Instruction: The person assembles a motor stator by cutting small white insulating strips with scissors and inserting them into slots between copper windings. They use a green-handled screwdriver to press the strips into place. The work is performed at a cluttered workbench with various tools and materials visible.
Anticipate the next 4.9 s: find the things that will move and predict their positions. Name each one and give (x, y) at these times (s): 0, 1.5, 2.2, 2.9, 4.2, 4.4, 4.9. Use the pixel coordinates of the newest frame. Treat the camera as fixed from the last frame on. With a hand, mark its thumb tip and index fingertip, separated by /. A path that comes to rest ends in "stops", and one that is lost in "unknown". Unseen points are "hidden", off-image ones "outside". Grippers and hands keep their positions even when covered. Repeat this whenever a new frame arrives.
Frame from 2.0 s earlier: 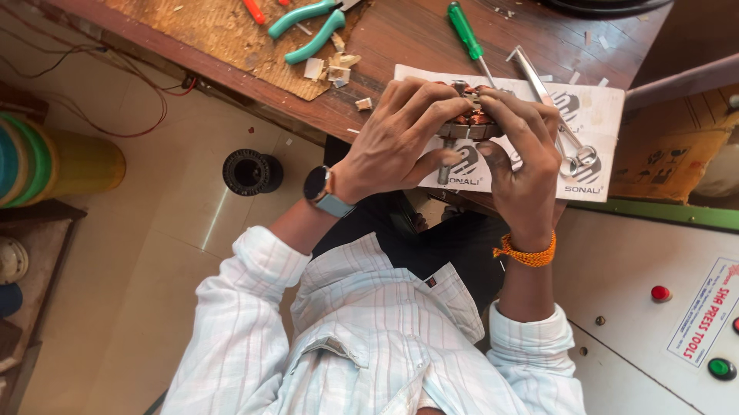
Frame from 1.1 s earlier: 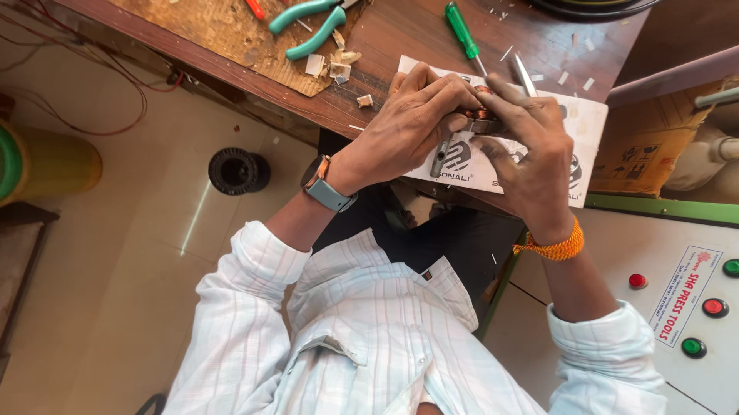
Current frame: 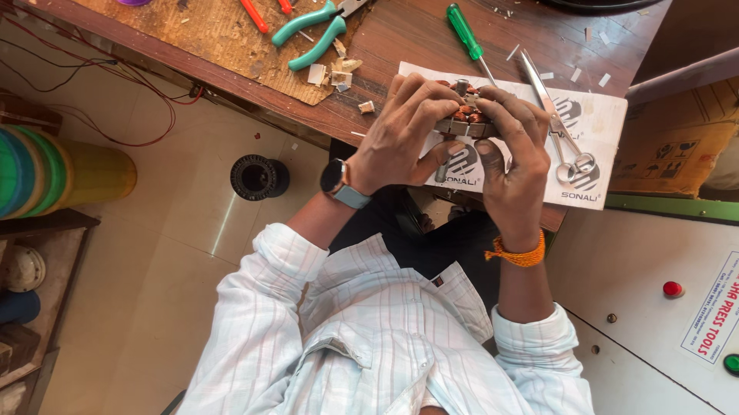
copper-wound motor stator: (465, 113) (473, 117) (475, 110) (478, 99) (486, 105) (486, 108) (489, 110)
green-handled screwdriver: (473, 48) (473, 48) (473, 48) (473, 48) outside (612, 116) (567, 156)
left hand: (464, 146)/(459, 104) (468, 151)/(474, 101) (469, 141)/(473, 98) (477, 128)/(478, 88) (464, 135)/(485, 83) (471, 146)/(488, 88) (475, 152)/(490, 103)
right hand: (470, 139)/(482, 100) (471, 148)/(494, 105) (472, 148)/(494, 102) (485, 128)/(504, 100) (563, 13)/(575, 9) (599, 120)/(645, 87) (554, 150)/(598, 120)

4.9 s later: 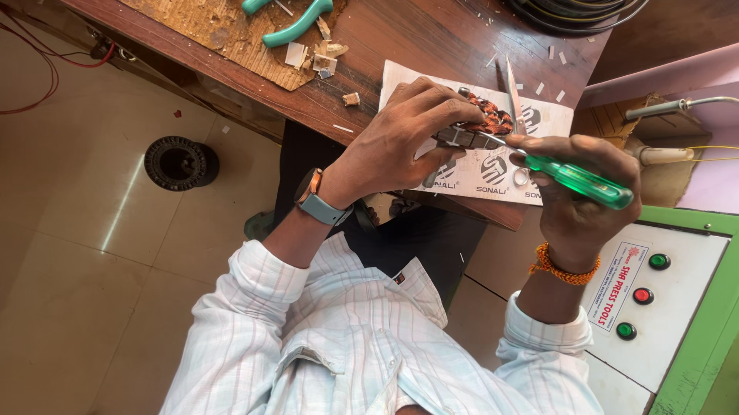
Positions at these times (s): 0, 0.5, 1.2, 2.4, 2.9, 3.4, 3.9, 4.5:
green-handled screwdriver: (554, 171) (551, 169) (544, 177) (564, 154) (550, 180) (523, 205) (507, 210) (576, 192)
left hand: (457, 159)/(480, 114) (460, 158)/(480, 115) (464, 159)/(488, 120) (458, 159)/(492, 117) (466, 160)/(496, 116) (473, 152)/(500, 117) (464, 152)/(497, 119) (466, 137)/(513, 112)
right hand: (537, 163)/(580, 140) (530, 165)/(553, 143) (506, 148)/(540, 147) (519, 147)/(544, 140) (510, 160)/(536, 158) (493, 176)/(513, 177) (484, 179)/(495, 177) (542, 182)/(557, 176)

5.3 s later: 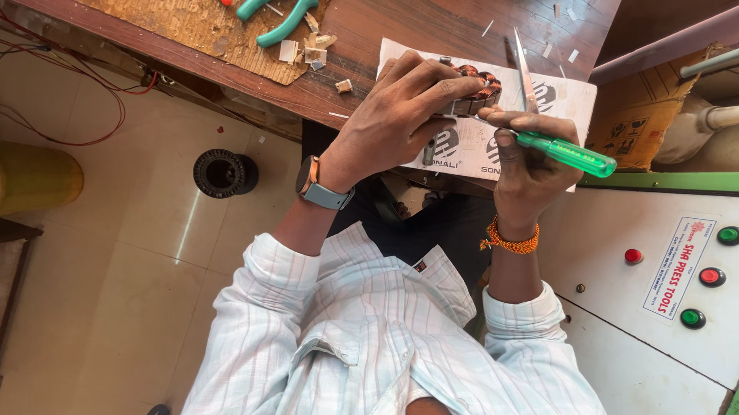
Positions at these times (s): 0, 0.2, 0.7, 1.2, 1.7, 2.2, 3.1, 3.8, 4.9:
copper-wound motor stator: (462, 91) (461, 93) (463, 94) (465, 95) (461, 94) (469, 92) (481, 95) (448, 87) (451, 89)
green-handled screwdriver: (543, 144) (529, 158) (507, 178) (538, 164) (522, 176) (565, 136) (523, 186) (424, 12) (424, 12)
left hand: (451, 127)/(481, 80) (459, 131)/(481, 81) (457, 126)/(482, 83) (455, 130)/(480, 88) (444, 123)/(473, 84) (460, 130)/(487, 85) (467, 132)/(481, 97) (440, 125)/(451, 86) (444, 129)/(447, 97)
right hand: (499, 128)/(522, 121) (488, 134)/(506, 131) (480, 144)/(491, 146) (492, 134)/(502, 135) (494, 150)/(501, 142) (527, 126)/(543, 117) (504, 142)/(514, 133) (523, 56)/(524, 37) (454, 134)/(446, 77)

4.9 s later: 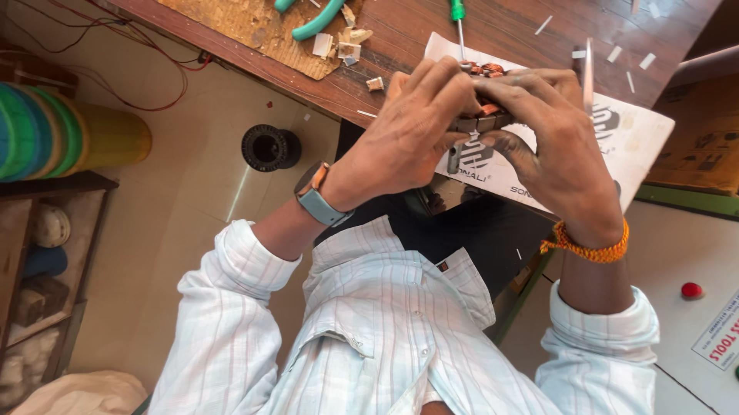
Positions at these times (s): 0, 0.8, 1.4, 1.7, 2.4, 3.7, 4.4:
copper-wound motor stator: (483, 95) (501, 104) stops
steel scissors: (588, 83) (580, 121) (605, 135) (590, 157) (636, 246) (582, 236) (480, 255)
small white insulating paper piece: (323, 45) (329, 63) (332, 76) (329, 97) (445, 189) (485, 220) (482, 202)
left hand: (470, 137)/(476, 104) (387, 70)/(380, 51) (337, 123)/(323, 85) (317, 102)/(314, 98) (439, 199)/(437, 187) (478, 229)/(497, 196) (488, 194)/(487, 186)
right hand: (481, 143)/(479, 80) (565, 180)/(584, 155) (600, 198)/(619, 182) (590, 214)/(615, 181) (540, 233)/(553, 198) (488, 224)/(504, 210) (459, 322)/(439, 274)

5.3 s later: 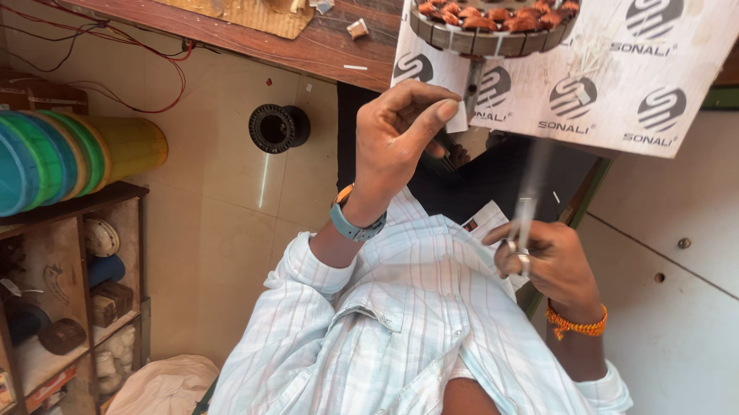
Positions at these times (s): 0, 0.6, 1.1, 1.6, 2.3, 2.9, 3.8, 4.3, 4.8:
steel scissors: (528, 210) (598, 167) (574, 172) (620, 157) (473, 192) (473, 193) (468, 189) (632, 195) (672, 163)
small white insulating paper piece: (457, 118) (489, 180) (498, 176) (508, 171) (463, 139) (460, 143) (448, 139) (492, 148) (537, 172)
left hand: (450, 106)/(456, 101) (482, 183)/(486, 170) (490, 184)/(494, 174) (498, 172)/(508, 156) (458, 130)/(462, 124) (456, 132)/(457, 127) (445, 126)/(447, 129) (472, 140)/(473, 137) (525, 174)/(528, 156)
right hand: (498, 264)/(490, 239) (495, 185)/(514, 154) (485, 174)/(504, 163) (511, 181)/(528, 154) (465, 277)/(445, 223) (461, 273)/(444, 220) (458, 262)/(453, 230) (523, 205)/(547, 156) (549, 178)/(570, 157)

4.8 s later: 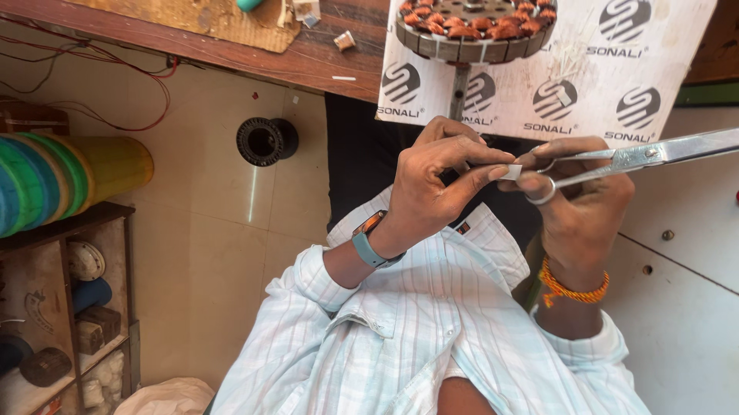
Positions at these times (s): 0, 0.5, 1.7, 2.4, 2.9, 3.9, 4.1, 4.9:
steel scissors: (635, 158) (468, 198) (471, 208) (473, 209) (477, 203) (494, 209) (566, 160) (569, 23)
small white insulating paper piece: (512, 172) (455, 146) (454, 148) (452, 148) (457, 145) (448, 156) (430, 141) (442, 149)
left hand: (500, 174)/(502, 157) (448, 142)/(449, 137) (447, 144)/(450, 139) (443, 139)/(450, 134) (444, 142)/(455, 131) (437, 150)/(449, 138) (419, 145)/(433, 112) (439, 164)/(441, 157)
right hand: (523, 177)/(542, 156) (463, 274)/(455, 236) (467, 288)/(459, 249) (471, 265)/(466, 246) (471, 277)/(466, 232) (471, 264)/(478, 237) (557, 201)/(557, 163) (452, 159)/(453, 140)

